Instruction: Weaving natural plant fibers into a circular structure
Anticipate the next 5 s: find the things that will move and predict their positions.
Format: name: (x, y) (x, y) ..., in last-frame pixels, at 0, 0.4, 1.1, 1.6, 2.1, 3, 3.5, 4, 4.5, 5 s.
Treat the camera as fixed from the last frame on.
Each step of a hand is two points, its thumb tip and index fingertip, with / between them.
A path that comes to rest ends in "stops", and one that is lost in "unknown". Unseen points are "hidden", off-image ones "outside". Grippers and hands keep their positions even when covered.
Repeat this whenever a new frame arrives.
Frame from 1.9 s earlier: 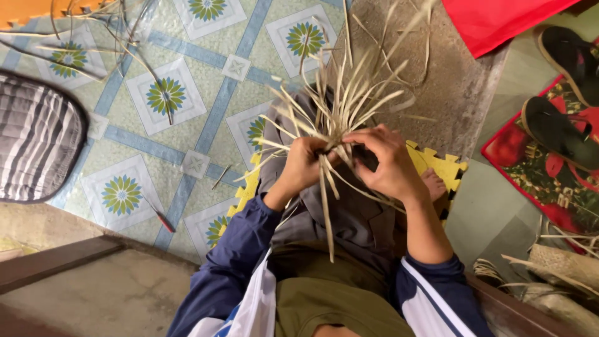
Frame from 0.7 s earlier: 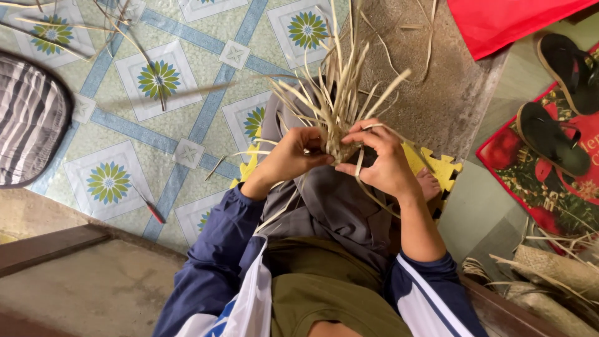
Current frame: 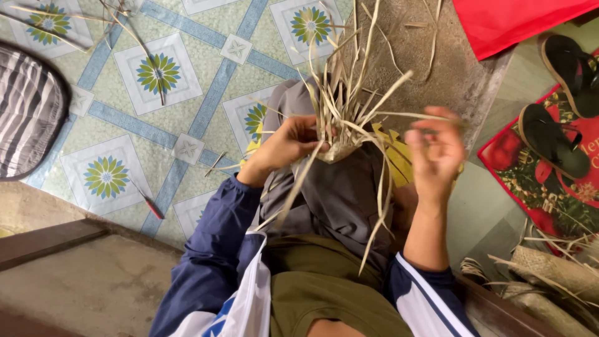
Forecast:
partly woven plant fiber basket: (339, 142) (343, 143) (345, 140) (344, 142) (342, 140) (341, 143) (350, 152) (344, 152) (347, 149) (345, 142)
left hand: (334, 149)/(340, 131) (346, 160)/(347, 151) (333, 168)/(333, 146) (342, 166)/(340, 149) (334, 164)/(329, 142) (341, 170)/(347, 142) (337, 169)/(342, 151) (350, 168)/(341, 167) (353, 158)/(356, 161) (349, 164)/(343, 161)
right hand: (410, 129)/(415, 125) (354, 162)/(353, 153) (340, 159)/(350, 148) (339, 165)/(348, 162) (339, 163)/(347, 161) (335, 160)/(335, 162) (346, 172)/(353, 169) (328, 191)/(329, 193) (521, 281)/(472, 257) (365, 160)/(360, 147)

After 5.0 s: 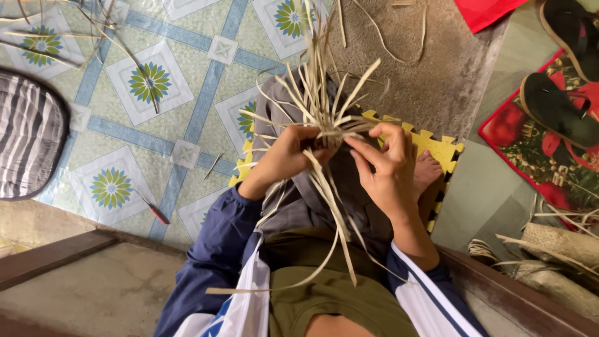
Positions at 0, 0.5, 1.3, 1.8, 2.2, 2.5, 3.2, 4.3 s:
partly woven plant fiber basket: (331, 134) (317, 132) (317, 133) (330, 133) (329, 127) (328, 126) (329, 130) (304, 134)
left hand: (337, 156)/(331, 153) (322, 140)/(317, 135) (320, 130)/(311, 130) (331, 159)/(331, 139) (327, 163)/(334, 136) (328, 158)/(331, 139) (330, 153)/(341, 131) (288, 147)/(296, 131)
right hand: (354, 150)/(346, 137) (331, 118)/(329, 115) (404, 134)/(404, 117) (346, 145)/(340, 137) (339, 155)/(337, 131) (338, 158)/(340, 130) (336, 150)/(340, 135) (335, 138)/(335, 130)

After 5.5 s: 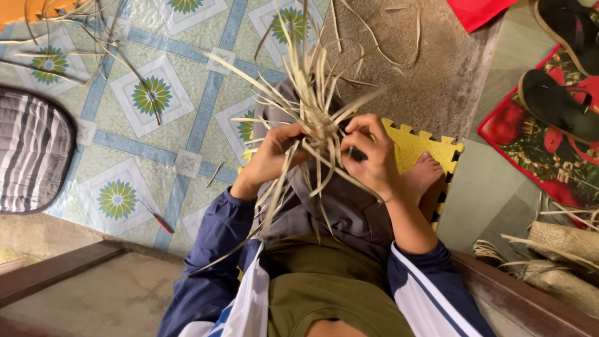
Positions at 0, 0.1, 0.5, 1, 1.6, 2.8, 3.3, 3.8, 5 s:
left hand: (322, 153)/(325, 137) (322, 147)/(320, 130) (325, 138)/(326, 130) (316, 139)/(322, 129) (312, 140)/(309, 126) (309, 172)/(300, 168) (328, 158)/(321, 134) (331, 152)/(318, 148) (325, 163)/(325, 153)
right hand: (340, 145)/(343, 148) (344, 167)/(346, 165) (457, 294)/(410, 257) (338, 145)/(337, 131) (322, 137)/(329, 129) (330, 146)/(332, 139) (328, 139)/(329, 136) (343, 156)/(341, 133) (324, 148)/(331, 142)

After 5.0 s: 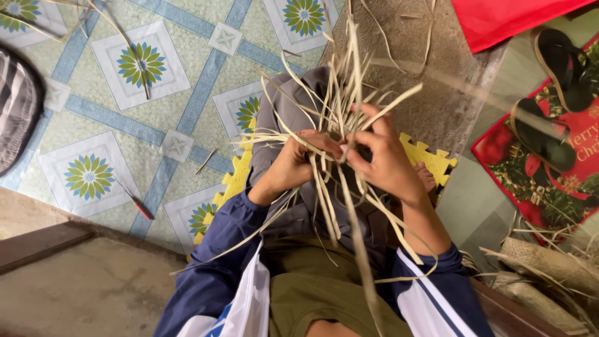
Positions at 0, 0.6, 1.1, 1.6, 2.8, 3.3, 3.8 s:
left hand: (344, 167)/(346, 158) (338, 143)/(338, 137) (340, 139)/(339, 134) (342, 146)/(338, 135) (351, 163)/(343, 134) (353, 153)/(345, 136) (349, 164)/(346, 149)
right hand: (342, 152)/(348, 145) (361, 153)/(359, 138) (360, 149)/(355, 141) (350, 143)/(353, 138) (347, 143)/(349, 135) (364, 204)/(355, 202) (388, 188)/(383, 185)

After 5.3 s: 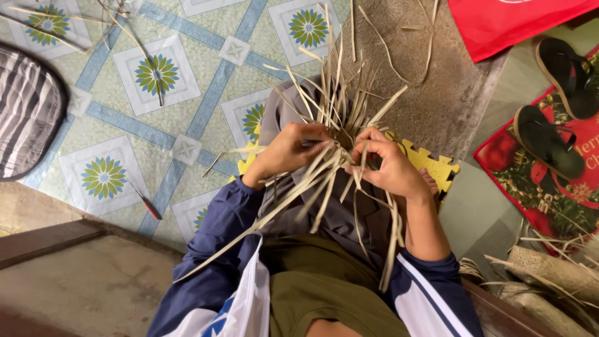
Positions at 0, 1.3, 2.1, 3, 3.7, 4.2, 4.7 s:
left hand: (332, 146)/(334, 145) (335, 152)/(339, 138) (330, 147)/(334, 137) (329, 146)/(338, 132) (319, 149)/(322, 140) (326, 153)/(327, 156) (329, 163)/(330, 162)
right hand: (346, 171)/(353, 160) (364, 159)/(364, 144) (338, 170)/(348, 144) (354, 152)/(357, 120) (352, 153)/(351, 144) (343, 155)/(343, 139) (345, 163)/(344, 155)

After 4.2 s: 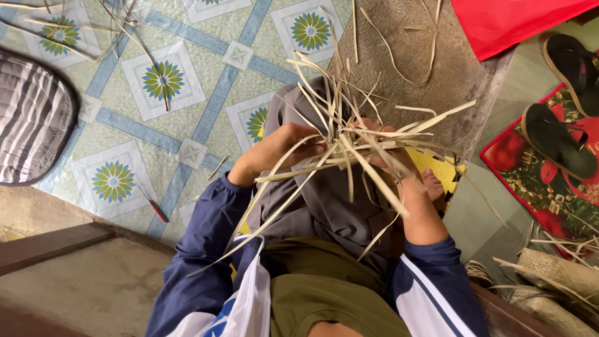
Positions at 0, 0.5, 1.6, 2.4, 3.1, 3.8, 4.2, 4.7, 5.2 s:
partly woven plant fiber basket: (341, 145) (341, 152) (328, 148) (345, 155) (341, 144) (336, 154) (333, 153) (349, 157) (344, 166)
left hand: (326, 155)/(327, 157) (329, 164)/(331, 164) (334, 156)/(328, 147) (343, 169)/(345, 154) (340, 163)/(333, 164) (331, 149)/(336, 152) (201, 78)/(222, 77) (347, 183)/(351, 148) (246, 163)/(276, 170)
right hand: (345, 157)/(345, 140) (347, 165)/(346, 156) (341, 161)/(346, 159) (440, 263)/(402, 238) (353, 173)/(346, 167) (342, 164)/(347, 147) (345, 168)/(345, 159) (357, 148)/(355, 158) (354, 183)/(347, 171)

